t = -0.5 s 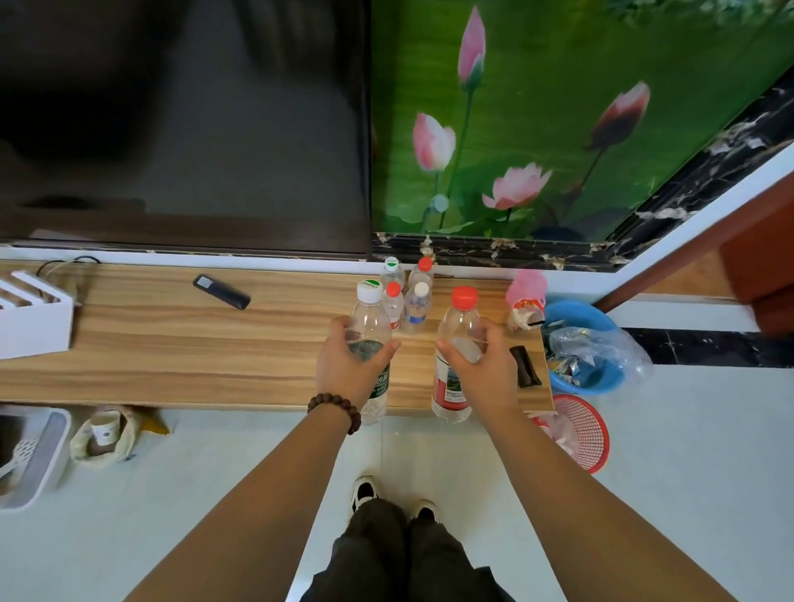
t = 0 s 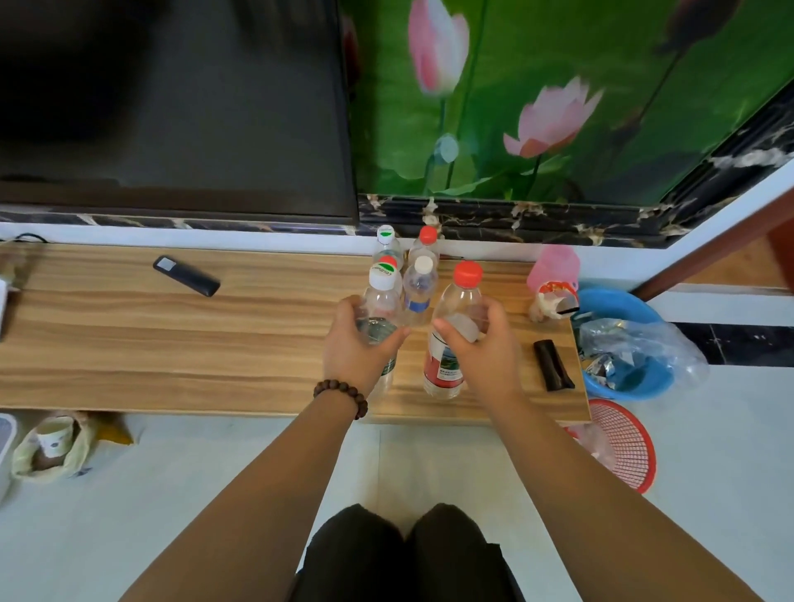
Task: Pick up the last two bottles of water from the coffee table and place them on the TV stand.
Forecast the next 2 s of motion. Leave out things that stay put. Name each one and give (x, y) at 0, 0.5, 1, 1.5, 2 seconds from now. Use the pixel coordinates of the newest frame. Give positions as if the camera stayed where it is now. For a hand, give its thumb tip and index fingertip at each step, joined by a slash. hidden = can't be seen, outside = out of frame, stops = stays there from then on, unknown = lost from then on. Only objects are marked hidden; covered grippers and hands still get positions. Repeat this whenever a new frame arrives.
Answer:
water bottle with white cap and green label: (381, 325) (374, 331) (369, 338) (381, 321) (385, 312)
water bottle with red cap and red label: (454, 330) (424, 334) (426, 332) (427, 325) (421, 319)
left hand: (408, 327)/(366, 302) (397, 341)/(369, 317) (395, 364)/(366, 326) (395, 353)/(376, 325) (401, 344)/(378, 320)
right hand: (435, 319)/(469, 295) (408, 336)/(434, 311) (407, 350)/(441, 311) (405, 352)/(428, 328) (400, 345)/(425, 319)

